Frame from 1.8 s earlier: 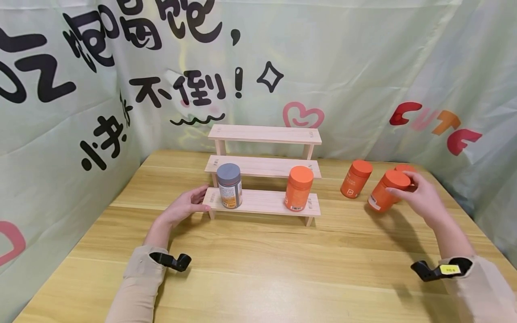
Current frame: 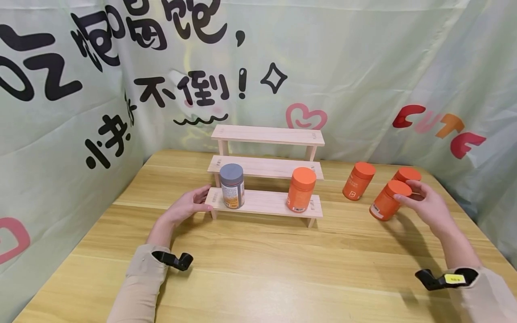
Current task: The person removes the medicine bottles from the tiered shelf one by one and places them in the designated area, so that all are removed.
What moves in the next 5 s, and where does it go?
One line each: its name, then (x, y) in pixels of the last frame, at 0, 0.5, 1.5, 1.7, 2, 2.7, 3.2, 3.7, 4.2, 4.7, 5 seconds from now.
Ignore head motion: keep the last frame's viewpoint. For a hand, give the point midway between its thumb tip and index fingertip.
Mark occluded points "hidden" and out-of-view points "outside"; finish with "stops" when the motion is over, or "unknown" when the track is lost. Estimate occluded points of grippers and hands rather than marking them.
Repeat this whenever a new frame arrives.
orange medicine bottle: (301, 190) (301, 190) (301, 190) (301, 190) (301, 190) (301, 189) (307, 189) (328, 188) (357, 189) (374, 203) (376, 212)
right hand: (407, 188) (413, 176) (351, 161) (338, 165) (321, 170) (306, 177) (313, 178) (336, 176) (368, 176) (386, 193) (389, 202)

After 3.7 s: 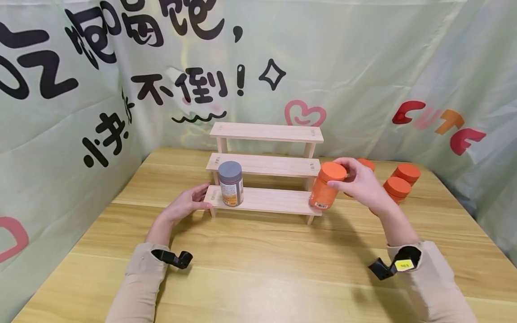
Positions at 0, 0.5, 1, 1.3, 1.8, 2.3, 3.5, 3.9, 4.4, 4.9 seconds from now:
orange medicine bottle: (327, 186) (356, 186) (373, 201) (375, 209) (375, 214) stops
right hand: (335, 173) (367, 174) (385, 190) (388, 199) (390, 206) (392, 201) (337, 166) (302, 165) (263, 166) (241, 171)

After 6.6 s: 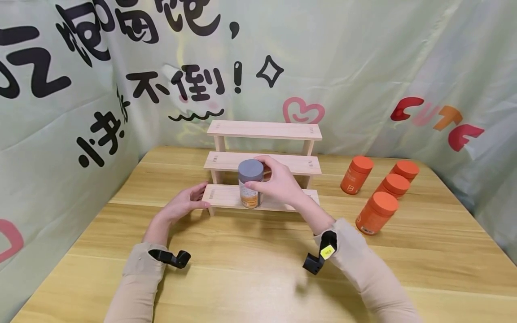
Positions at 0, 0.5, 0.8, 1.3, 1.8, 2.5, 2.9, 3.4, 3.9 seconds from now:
gray-lidded medicine bottle: (250, 183) (287, 173) (313, 165) (360, 158) (409, 158) (454, 179) (442, 201) (429, 218) (431, 221)
right hand: (253, 173) (292, 160) (320, 151) (372, 142) (425, 143) (473, 169) (463, 193) (448, 211) (449, 214)

